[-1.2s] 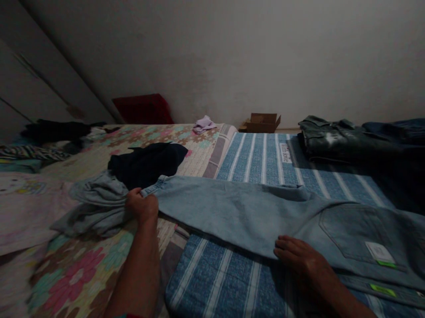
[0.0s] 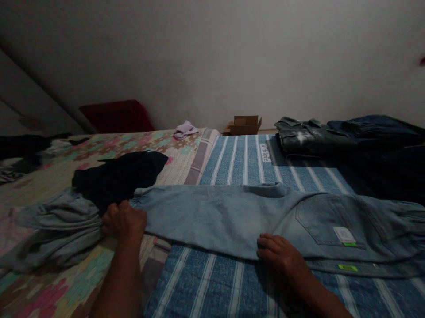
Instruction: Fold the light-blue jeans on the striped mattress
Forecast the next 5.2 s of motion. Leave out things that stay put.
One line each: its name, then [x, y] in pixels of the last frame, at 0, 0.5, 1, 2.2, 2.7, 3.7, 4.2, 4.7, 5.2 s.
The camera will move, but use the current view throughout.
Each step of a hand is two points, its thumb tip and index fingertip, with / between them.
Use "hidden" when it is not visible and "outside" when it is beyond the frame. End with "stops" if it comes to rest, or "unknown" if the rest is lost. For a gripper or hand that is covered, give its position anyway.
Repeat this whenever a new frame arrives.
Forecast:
light-blue jeans: [244, 221] [244, 220] [244, 218] [246, 215] [246, 212] [245, 213] [245, 210] [245, 209] [240, 208]
left hand: [135, 209]/[128, 204] [160, 202]/[152, 204] [175, 199]/[157, 200] [279, 248]/[282, 223] [283, 243]/[277, 216] [283, 232]/[272, 207] [283, 231]/[270, 206] stops
right hand: [265, 254]/[258, 256] [264, 253]/[257, 255] [267, 250]/[259, 251] [339, 247]/[325, 244] [343, 253]/[329, 250] [379, 251]/[365, 237] [379, 254]/[364, 243] [389, 246]/outside [398, 243]/[414, 239]

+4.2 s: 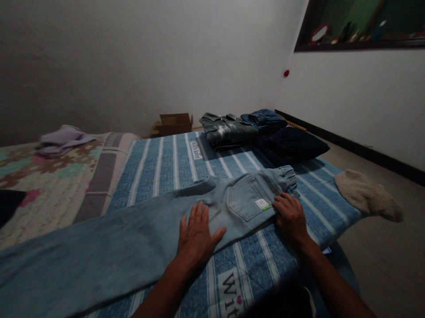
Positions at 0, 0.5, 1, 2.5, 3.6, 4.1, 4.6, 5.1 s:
light-blue jeans: [179, 226] [180, 225] [179, 224] [182, 220] [184, 218] [183, 216] [181, 219] [181, 219]
left hand: [220, 228]/[207, 208] [219, 228]/[207, 209] [218, 228]/[206, 209] [284, 198]/[283, 198] [271, 178]/[275, 179] [265, 167]/[268, 170] [274, 184]/[277, 187] [279, 197]/[279, 196]
right hand: [280, 210]/[272, 206] [283, 201]/[301, 185] [287, 197]/[293, 190] [294, 190]/[295, 193] [273, 191]/[268, 188] [265, 189]/[258, 182] [264, 184]/[262, 186] [281, 175]/[279, 180]

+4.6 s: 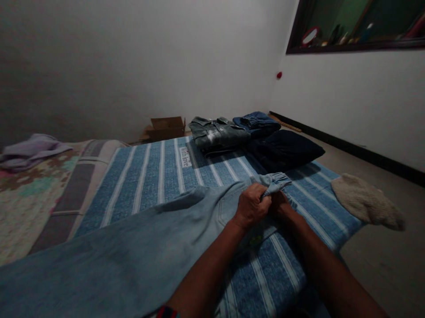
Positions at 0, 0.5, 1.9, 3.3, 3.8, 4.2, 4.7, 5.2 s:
left hand: [269, 197]/[272, 200] [275, 210]/[275, 209] [265, 225]/[266, 219] [267, 236]/[265, 234] stops
right hand: [259, 194]/[257, 195] [276, 183]/[274, 189] [280, 188]/[279, 186] [284, 191]/[287, 182] [275, 197]/[271, 192] [260, 204]/[258, 192] [257, 207]/[257, 192] [256, 208]/[256, 193]

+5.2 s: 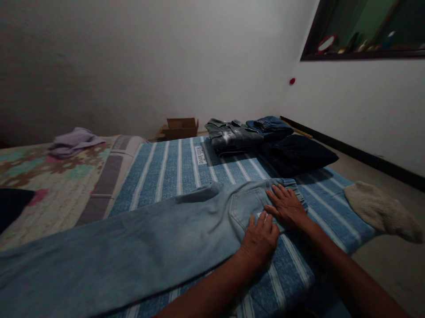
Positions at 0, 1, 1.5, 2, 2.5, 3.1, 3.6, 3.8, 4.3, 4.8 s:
light-blue jeans: [182, 232] [182, 234] [182, 235] [181, 237] [181, 239] [180, 238] [180, 239] stops
left hand: [275, 233]/[275, 227] [274, 233]/[273, 228] [265, 238]/[267, 230] [251, 241]/[255, 229] [251, 245]/[255, 232] [253, 248]/[256, 237] [253, 249]/[256, 239] [251, 249]/[253, 240] [234, 254]/[240, 239] [231, 256]/[236, 243]
right hand: [266, 206]/[266, 192] [261, 204]/[258, 192] [260, 204]/[259, 192] [260, 204]/[258, 193] [261, 204]/[259, 193] [262, 206]/[261, 194] [247, 221]/[242, 208] [247, 222]/[243, 209] unknown

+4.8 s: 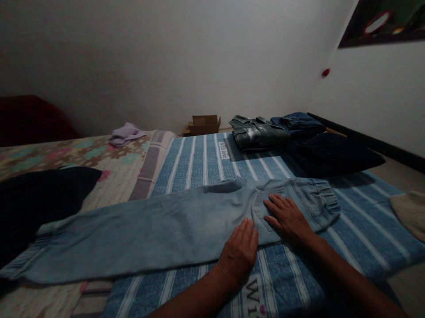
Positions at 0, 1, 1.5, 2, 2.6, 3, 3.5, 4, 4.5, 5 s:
left hand: [253, 243]/[258, 232] [250, 253]/[255, 244] [248, 249]/[252, 245] stops
right hand: [267, 217]/[264, 203] [254, 228]/[250, 212] stops

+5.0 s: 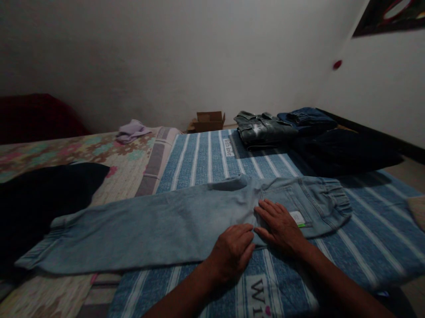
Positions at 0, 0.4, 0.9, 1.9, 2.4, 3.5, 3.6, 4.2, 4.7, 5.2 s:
left hand: [252, 246]/[257, 242] [253, 246]/[257, 242] [253, 246]/[258, 242] [252, 245]/[258, 242] [253, 246]/[257, 242] [252, 249]/[258, 242] [252, 250]/[258, 243] [247, 252]/[257, 244] [248, 254]/[258, 244] [250, 255]/[253, 250]

